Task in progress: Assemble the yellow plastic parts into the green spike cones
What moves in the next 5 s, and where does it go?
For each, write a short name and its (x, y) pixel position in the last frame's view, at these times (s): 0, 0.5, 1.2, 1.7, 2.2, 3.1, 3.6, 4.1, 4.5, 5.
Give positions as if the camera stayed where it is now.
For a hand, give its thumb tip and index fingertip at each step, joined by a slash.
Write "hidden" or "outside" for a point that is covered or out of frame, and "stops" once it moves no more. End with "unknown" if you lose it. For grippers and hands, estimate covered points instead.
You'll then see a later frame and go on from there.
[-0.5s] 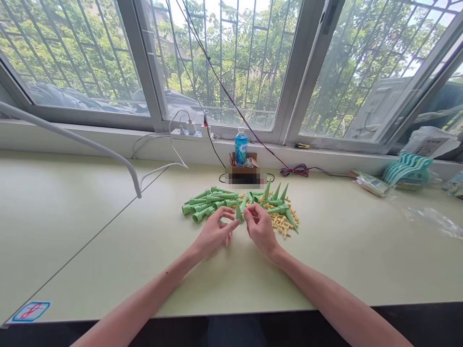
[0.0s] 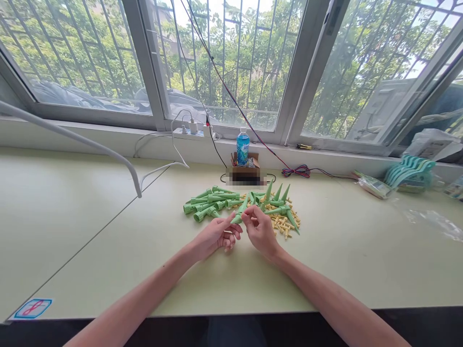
left hand: (237, 214)/(241, 233) (242, 226)/(234, 230) (241, 223)/(243, 218) (232, 206)/(234, 231) (240, 218)/(239, 231) (239, 222)/(239, 221) (240, 220)/(238, 217) (236, 211)/(235, 235) (237, 217)/(237, 235) (242, 225)/(233, 220)

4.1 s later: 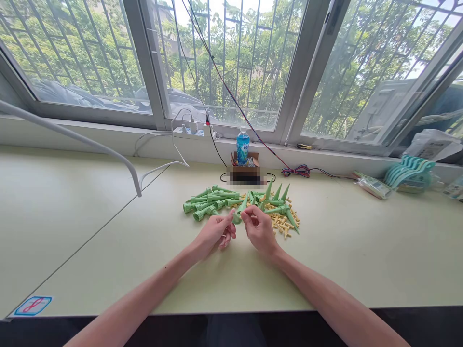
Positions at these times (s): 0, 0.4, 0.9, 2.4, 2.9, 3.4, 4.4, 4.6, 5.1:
left hand: (235, 211)/(234, 234) (237, 216)/(237, 234) (241, 224)/(233, 219) (234, 210)/(240, 229) (241, 226)/(242, 227) (237, 224)/(246, 217) (238, 213)/(241, 225) (240, 219)/(242, 229) (242, 226)/(234, 227)

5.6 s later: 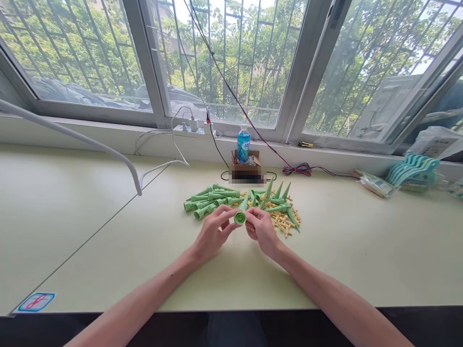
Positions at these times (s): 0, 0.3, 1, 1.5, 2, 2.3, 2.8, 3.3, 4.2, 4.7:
left hand: (239, 223)/(245, 214) (240, 219)/(241, 212) (238, 217)/(237, 227) (238, 223)/(240, 227) (239, 222)/(237, 228) (241, 221)/(237, 230) (238, 213)/(236, 226) stops
right hand: (243, 212)/(248, 222) (244, 209)/(247, 219) (240, 215)/(243, 224) (241, 215)/(244, 225) (241, 215)/(243, 225) (239, 216)/(243, 226) (233, 224)/(243, 226) (230, 225)/(243, 230) stops

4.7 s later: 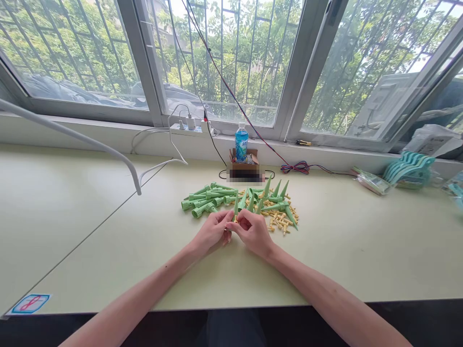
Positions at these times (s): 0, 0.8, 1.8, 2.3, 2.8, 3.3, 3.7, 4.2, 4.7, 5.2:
green spike cone: (235, 212) (233, 215) (236, 216) stops
small yellow plastic pin: hidden hidden hidden hidden hidden hidden hidden hidden (267, 217) (249, 224)
left hand: (237, 213)/(233, 229) (236, 212)/(234, 215) (239, 220)/(238, 216) (231, 211)/(232, 213) (232, 213)/(233, 217) (237, 224)/(237, 218) (240, 221)/(240, 209) (242, 220)/(239, 207) (243, 221)/(240, 208) (237, 226)/(241, 216)
right hand: (228, 224)/(243, 228) (244, 207)/(242, 214) (249, 204)/(249, 217) (245, 206)/(242, 220) (246, 210)/(243, 224) (251, 215)/(256, 226) (273, 205)/(281, 219) (266, 225)/(272, 227) (270, 219)/(276, 225) (250, 225)/(252, 229)

